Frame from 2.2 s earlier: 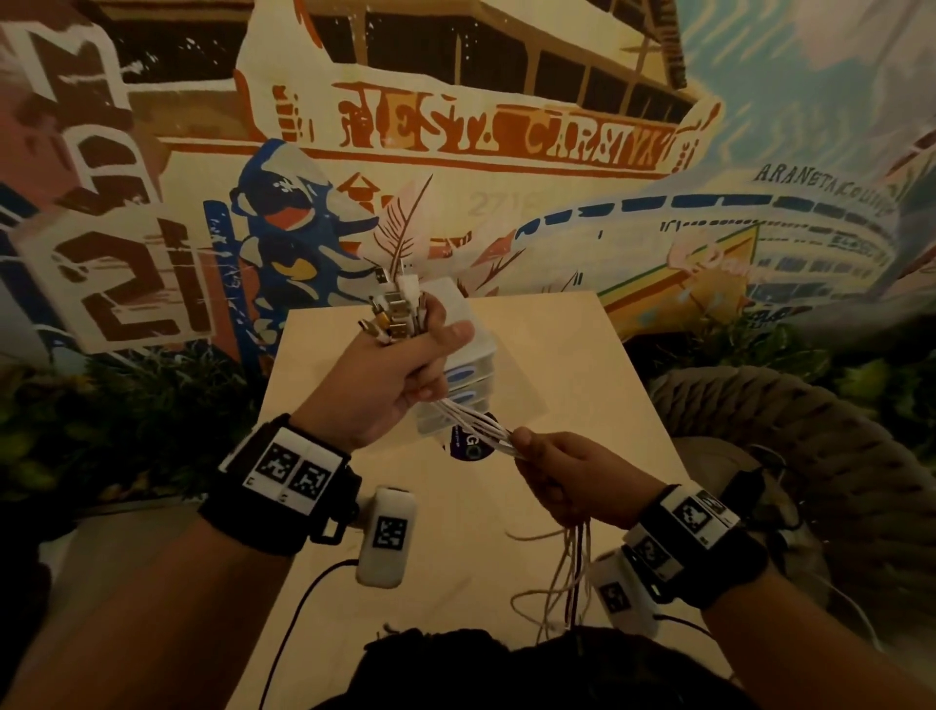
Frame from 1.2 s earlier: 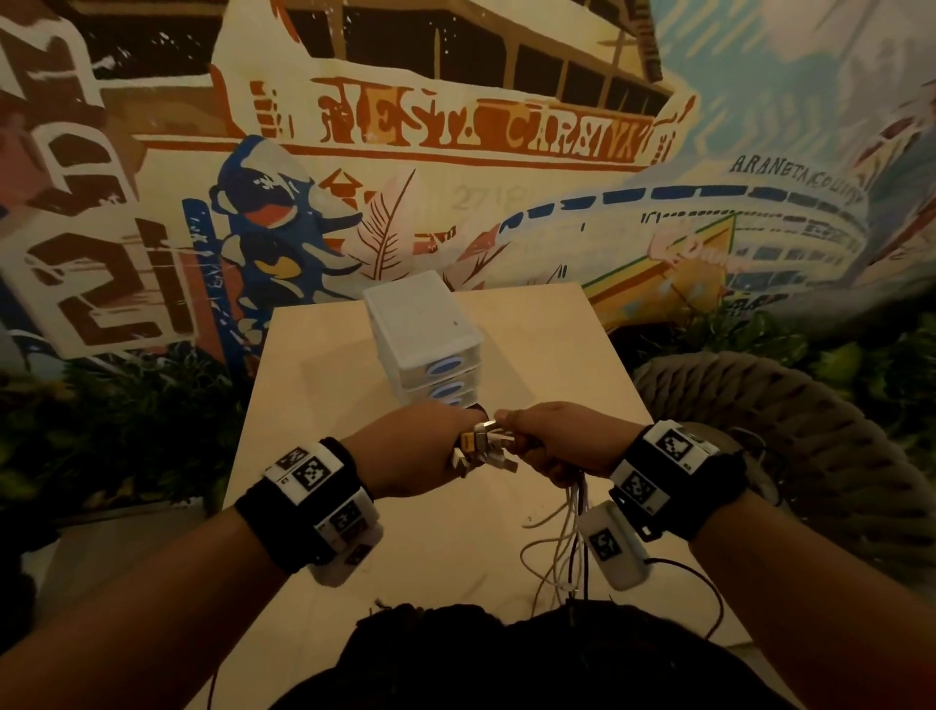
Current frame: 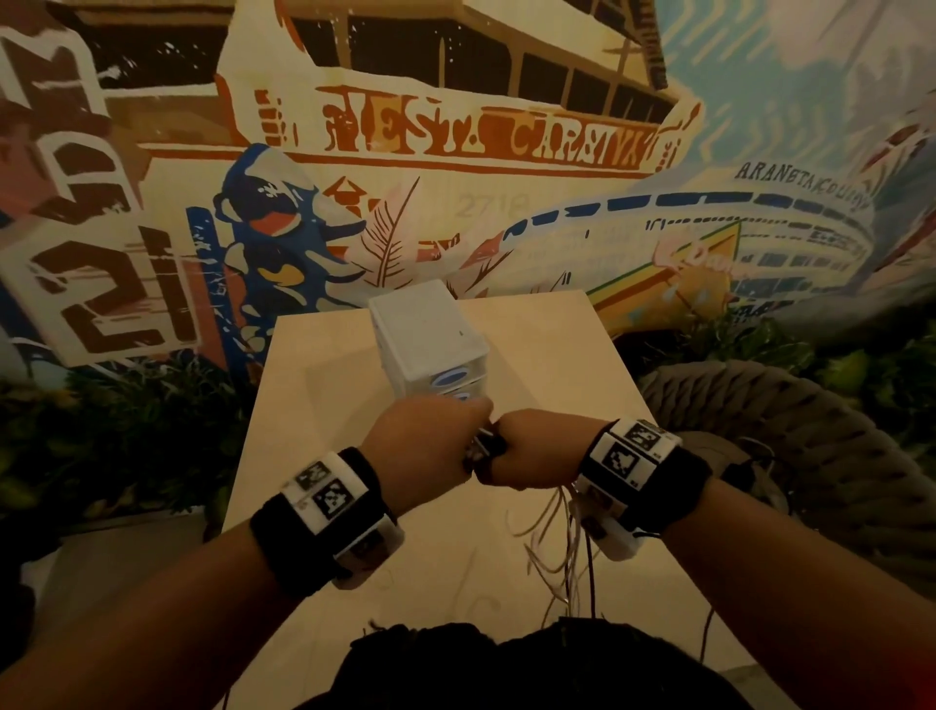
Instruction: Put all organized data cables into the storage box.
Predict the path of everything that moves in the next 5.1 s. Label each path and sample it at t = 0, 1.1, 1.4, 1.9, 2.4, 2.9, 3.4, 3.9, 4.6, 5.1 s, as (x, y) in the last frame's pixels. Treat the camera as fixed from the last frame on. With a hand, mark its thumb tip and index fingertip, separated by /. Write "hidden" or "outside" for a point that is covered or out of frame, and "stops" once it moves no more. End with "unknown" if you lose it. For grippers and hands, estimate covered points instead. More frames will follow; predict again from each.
bundle of white and black data cables: (484, 447) (441, 383) (465, 419) (493, 475) (492, 473) (493, 475) (500, 437) (488, 409) (463, 409) (500, 466)
left hand: (471, 445)/(472, 430) (508, 384)/(465, 399) (503, 440)/(507, 422) (487, 483)/(491, 480) (487, 486)/(478, 472) (490, 488)/(488, 470) (500, 487)/(511, 381) (547, 413)/(567, 419) (504, 410)/(509, 407) (493, 463)/(525, 446)
right hand: (482, 469)/(505, 478) (499, 450)/(517, 496) (508, 454)/(512, 491) (506, 432)/(510, 493) (484, 512)/(506, 519) (492, 496)/(524, 507) (504, 476)/(527, 485) (479, 457)/(479, 460) (528, 471)/(548, 511) (537, 448)/(559, 492)

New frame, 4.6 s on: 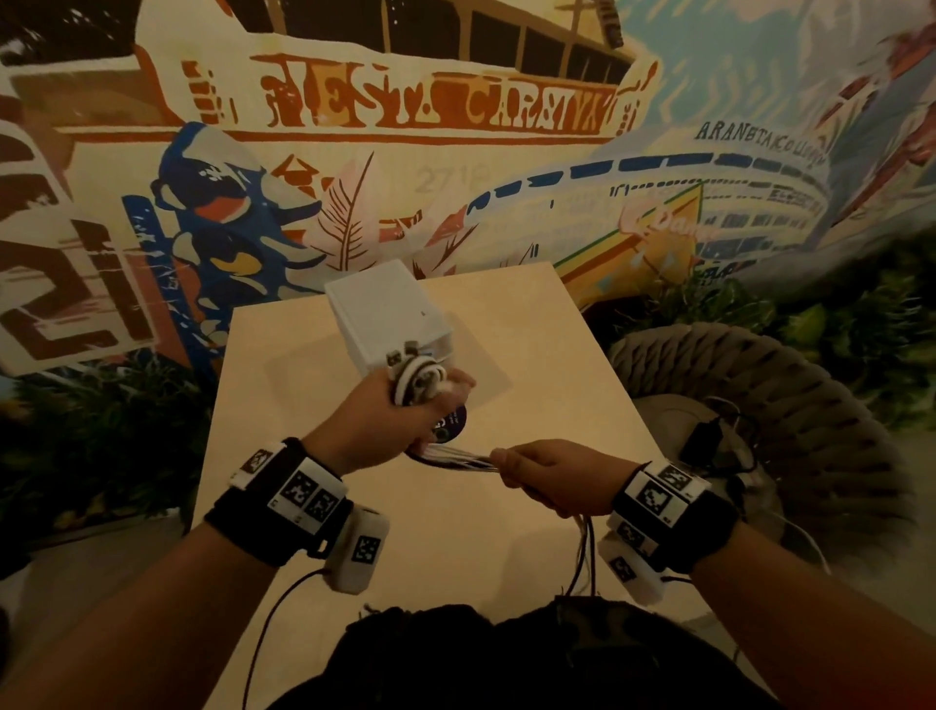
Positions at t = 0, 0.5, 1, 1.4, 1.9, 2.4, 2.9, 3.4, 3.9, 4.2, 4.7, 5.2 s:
bundle of white and black data cables: (420, 392) (463, 446) (482, 466) (478, 464) (475, 465) (470, 443) (464, 386) (422, 371) (463, 418) (480, 459) (495, 479) (476, 468)
left hand: (461, 390)/(467, 386) (455, 444)/(487, 424) (472, 473)/(454, 462) (466, 484)/(450, 471) (457, 472)/(453, 456) (468, 471)/(485, 416) (522, 410)/(547, 372) (472, 367)/(459, 386) (480, 436)/(473, 433) (466, 473)/(473, 464) (457, 468)/(456, 470) (475, 472)/(477, 443)
right hand: (491, 449)/(513, 487) (499, 426)/(523, 467) (489, 421)/(505, 480) (468, 498)/(491, 496) (469, 492)/(479, 502) (473, 473)/(484, 480) (463, 436)/(444, 427) (460, 447)/(485, 469) (483, 445)/(478, 469) (496, 454)/(482, 476) (467, 465)/(470, 495) (467, 489)/(486, 497)

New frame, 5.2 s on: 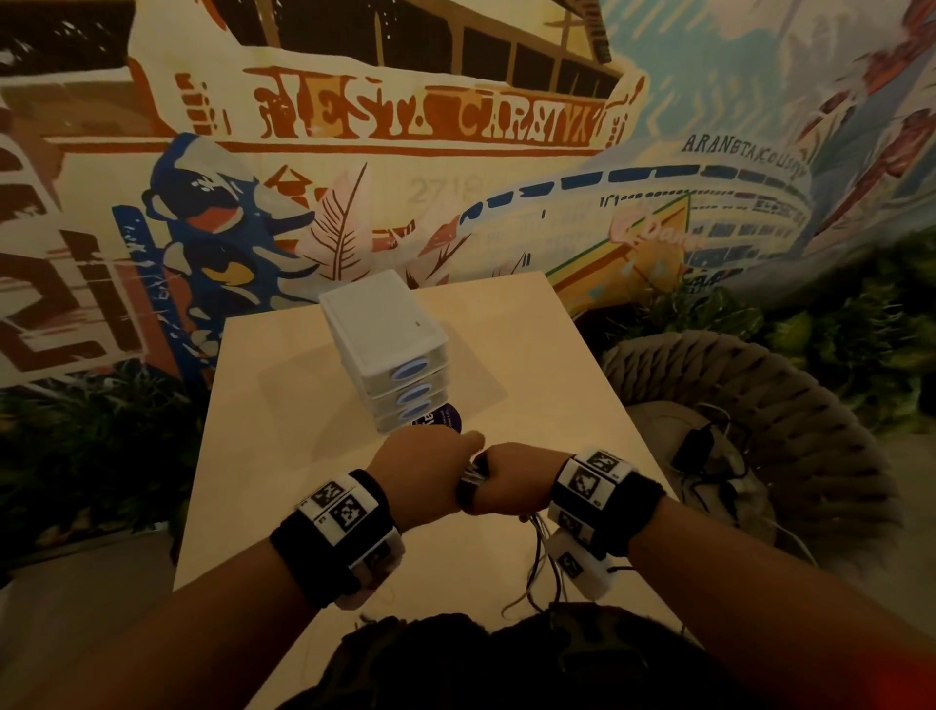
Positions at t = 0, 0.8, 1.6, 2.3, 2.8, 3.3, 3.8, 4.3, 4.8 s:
bundle of white and black data cables: (472, 479) (471, 410) (450, 422) (475, 471) (477, 474) (476, 470) (472, 408) (441, 380) (416, 393)
left hand: (472, 483)/(474, 454) (515, 416)/(523, 410) (475, 444)/(460, 442) (477, 472)/(460, 468) (475, 483)/(450, 477) (463, 479)/(456, 464) (505, 467)/(512, 405) (490, 386)/(500, 379) (458, 405)/(449, 409)
right hand: (464, 500)/(483, 508) (463, 449)/(442, 439) (494, 451)/(500, 490) (485, 424)/(495, 490) (466, 506)/(486, 502) (474, 493)/(488, 500) (474, 441)/(467, 443) (439, 438)/(416, 388) (475, 433)/(486, 478)

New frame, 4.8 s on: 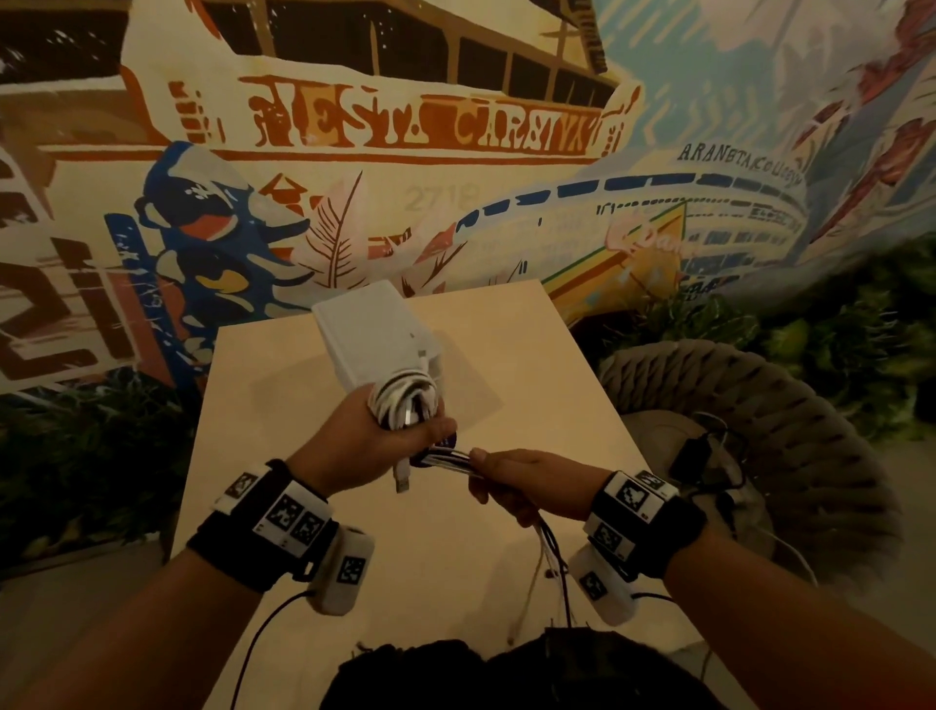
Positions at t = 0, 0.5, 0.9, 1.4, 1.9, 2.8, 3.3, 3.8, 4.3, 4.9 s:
bundle of white and black data cables: (408, 411) (444, 462) (465, 494) (469, 490) (461, 464) (431, 407) (429, 431) (462, 483) (474, 494) (471, 485)
left hand: (450, 423)/(442, 428) (454, 472)/(439, 472) (449, 488)/(452, 483) (456, 507)/(438, 502) (468, 501)/(478, 403) (463, 399)/(478, 392) (447, 455)/(425, 456) (469, 491)/(455, 476) (465, 502)/(441, 498) (472, 502)/(475, 450)
right hand: (468, 451)/(479, 498) (477, 454)/(475, 497) (461, 419)/(475, 509) (444, 542)/(461, 526) (467, 497)/(482, 503) (445, 476)/(445, 482) (477, 463)/(491, 499) (479, 406)/(491, 499) (453, 539)/(465, 525) (474, 508)/(492, 512)

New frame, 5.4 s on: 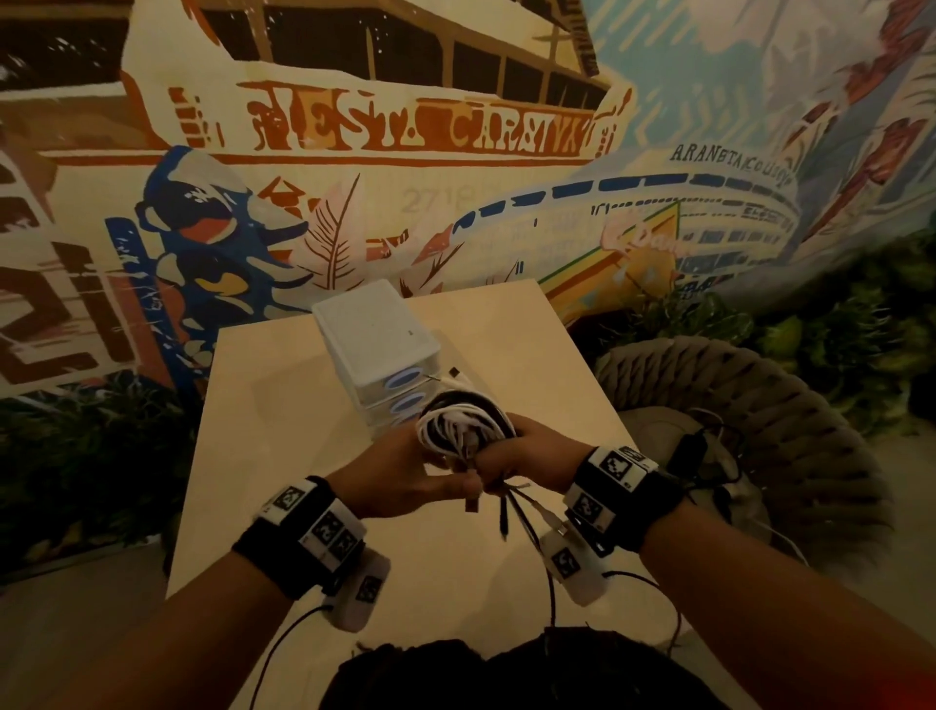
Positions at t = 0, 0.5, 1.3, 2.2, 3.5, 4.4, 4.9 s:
bundle of white and black data cables: (464, 430) (432, 415) (461, 453) (467, 483) (422, 418) (460, 470) (462, 466)
left hand: (490, 473)/(496, 419) (471, 426)/(478, 415) (469, 460)/(461, 445) (458, 480)/(451, 473) (464, 419)/(475, 402) (462, 480)/(454, 453) (476, 479)/(460, 448)
right hand: (472, 475)/(454, 463) (433, 488)/(430, 495) (473, 446)/(477, 473) (439, 524)/(449, 516) (425, 461)/(403, 454) (456, 398)/(448, 491) (450, 496)/(458, 498)

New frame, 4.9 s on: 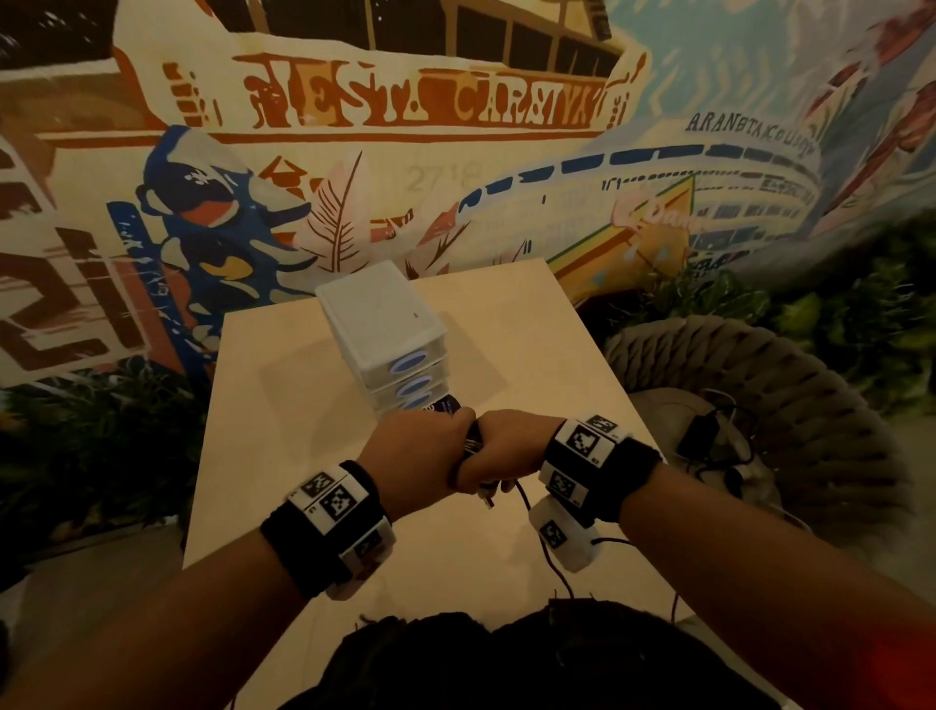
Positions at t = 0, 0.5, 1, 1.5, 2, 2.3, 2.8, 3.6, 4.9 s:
bundle of white and black data cables: (469, 451) (482, 488) (467, 468) (450, 406) (418, 399) (422, 406) (448, 455) (452, 462) (447, 412)
left hand: (484, 464)/(467, 433) (449, 486)/(443, 467) (465, 490)/(460, 457) (476, 424)/(498, 397) (447, 388)/(458, 383) (457, 416)/(447, 416) (430, 459)/(441, 442) (431, 470)/(425, 473) (459, 446)/(456, 401)
right hand: (457, 482)/(465, 484) (447, 495)/(456, 496) (466, 493)/(479, 495) (453, 444)/(442, 442) (435, 480)/(442, 479) (460, 455)/(463, 491) (463, 393)/(461, 480) (449, 497)/(468, 493) (461, 440)/(467, 450)

